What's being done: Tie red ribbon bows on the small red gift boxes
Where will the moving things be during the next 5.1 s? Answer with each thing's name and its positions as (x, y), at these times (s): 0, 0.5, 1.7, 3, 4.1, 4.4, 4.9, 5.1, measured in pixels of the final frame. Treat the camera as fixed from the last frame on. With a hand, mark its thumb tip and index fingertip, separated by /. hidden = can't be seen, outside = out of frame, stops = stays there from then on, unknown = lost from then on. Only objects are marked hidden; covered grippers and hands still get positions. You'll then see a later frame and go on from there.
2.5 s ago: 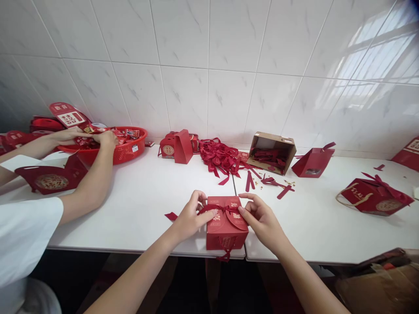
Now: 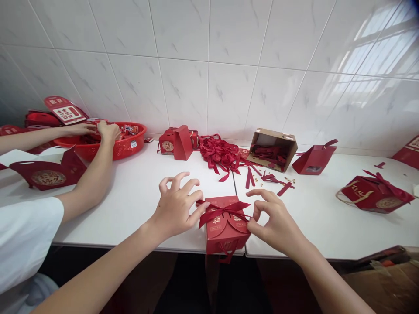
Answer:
small red gift box with petal flaps: (226, 227) (232, 236) (339, 189) stops
red satin ribbon: (224, 210) (230, 218) (345, 176) stops
red satin ribbon: hidden hidden (226, 176) (208, 181) (199, 186) stops
left hand: (204, 202)/(198, 206) (212, 210)/(214, 204) (228, 186)/(227, 189) (216, 180)/(215, 170) (227, 192)/(228, 193) stops
right hand: (253, 221)/(259, 224) (250, 255)/(247, 205) (253, 215)/(245, 208) (284, 183)/(281, 184) (231, 190)/(231, 189) (229, 192)/(229, 190) stops

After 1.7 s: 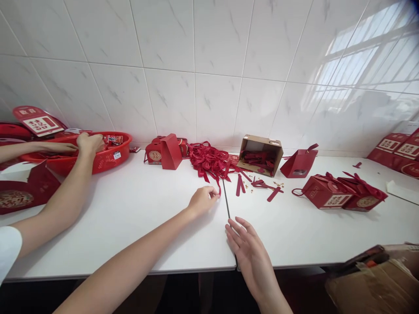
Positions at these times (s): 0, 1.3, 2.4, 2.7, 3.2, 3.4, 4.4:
red satin ribbon: (217, 186) (199, 191) (189, 197) stops
left hand: (219, 196)/(218, 200) (206, 191)/(205, 180) (217, 203)/(218, 204) (218, 202)/(219, 205) (219, 199)/(220, 204) stops
right hand: (243, 228)/(236, 219) (274, 189)/(272, 190) (220, 201)/(221, 199) (219, 204)/(219, 201) (220, 202)/(219, 202) (220, 203)/(220, 203) (222, 200)/(223, 201)

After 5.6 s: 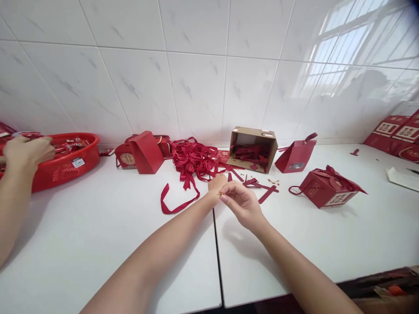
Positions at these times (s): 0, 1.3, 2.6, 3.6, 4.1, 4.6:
small gold split pin: (221, 193) (223, 191) (222, 193) (166, 129) (167, 132) (184, 135)
short red leather strap: hidden (216, 194) (208, 204) (146, 156) (152, 154) (140, 152)
tapered red gift box with window: (147, 153) (147, 153) (147, 149) (193, 158) (198, 163) (202, 161)
left hand: (235, 183)/(231, 186) (212, 196)/(216, 199) (161, 153)/(150, 147) (137, 136)/(119, 109) (148, 137)/(139, 130) (172, 158)/(158, 130)
right hand: (222, 196)/(222, 194) (224, 192)/(226, 193) (223, 193)/(225, 191) (166, 142)/(169, 140) (169, 145)/(169, 142) (181, 139)/(204, 129)

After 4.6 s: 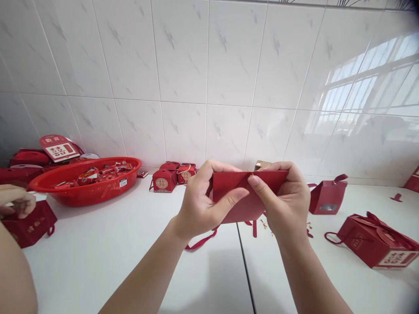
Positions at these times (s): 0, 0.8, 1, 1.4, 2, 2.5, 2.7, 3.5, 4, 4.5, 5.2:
small gold split pin: (251, 176) (243, 199) (239, 199) (242, 196) (243, 195) (244, 193) (255, 193) (248, 191) (248, 184) hidden hidden
short red leather strap: (225, 189) (211, 185) (217, 194) (221, 193) (222, 194) (224, 196) (232, 204) (233, 218) (227, 202) (219, 193) (227, 184)
tapered red gift box with window: (244, 194) (238, 206) (237, 205) (245, 202) (246, 201) (246, 198) (249, 192) (234, 175) (236, 190) (235, 205) (238, 208)
left hand: (245, 195)/(239, 173) (216, 178)/(204, 159) (224, 190)/(236, 179) (232, 188)/(240, 181) (229, 187)/(239, 178) (235, 191)/(243, 184) (241, 209)/(252, 195) (233, 196)/(255, 202) (233, 192)/(249, 184) (229, 190)/(248, 185) (233, 187)/(244, 186)
right hand: (251, 180)/(266, 173) (241, 202)/(257, 190) (241, 202)/(256, 191) (244, 199)/(262, 190) (245, 198)/(262, 189) (247, 195)/(263, 188) (255, 200)/(276, 194) (258, 195)/(249, 191) (258, 187)/(253, 192) (250, 187)/(247, 187) (243, 187)/(242, 181)

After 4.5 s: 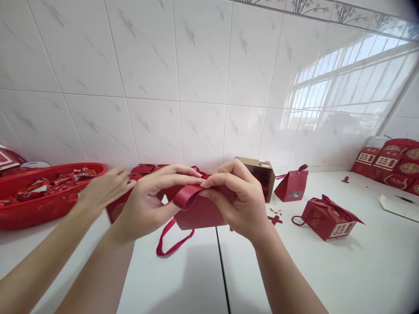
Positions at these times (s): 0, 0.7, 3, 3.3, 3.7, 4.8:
red satin ribbon: (166, 253) (166, 253) (166, 253) (168, 252) (171, 250) (222, 179)
short red leather strap: (187, 196) (197, 186) (375, 192) (375, 192) hidden hidden
tapered red gift box with window: (200, 208) (211, 208) (373, 224) stops
small red gift box with cord loop: (146, 174) (146, 174) (146, 174) (146, 174) (146, 174) (169, 178)
left hand: (190, 193)/(206, 186) (195, 189)/(206, 187) (173, 182)/(172, 182) (174, 230)/(171, 226) (177, 228)/(172, 220) (173, 182)/(165, 176)
right hand: (208, 188)/(202, 189) (205, 188)/(203, 182) (333, 152)/(354, 140) (245, 161)/(245, 163) (190, 204)/(191, 204) (218, 164)/(216, 167)

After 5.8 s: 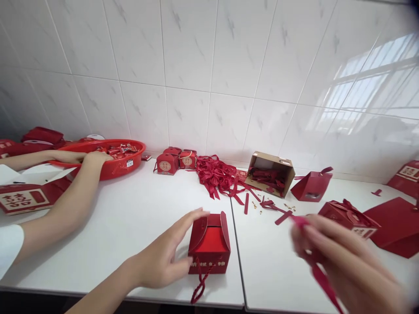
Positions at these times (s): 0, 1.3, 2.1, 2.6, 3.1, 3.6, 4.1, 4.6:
red satin ribbon: hidden (260, 266) (256, 272) (244, 241) (259, 241) (244, 268) (244, 268) (233, 230)
small red gift box with cord loop: (209, 246) (211, 248) (210, 250) (214, 250) (212, 244) (217, 247) (218, 248) (218, 244)
left hand: (194, 250)/(210, 213) (219, 228)/(224, 218) (220, 218)/(220, 225) (234, 197)/(235, 202) (199, 222)/(197, 214) (197, 223)/(195, 215) (201, 212)/(201, 224) (170, 222)/(170, 221)

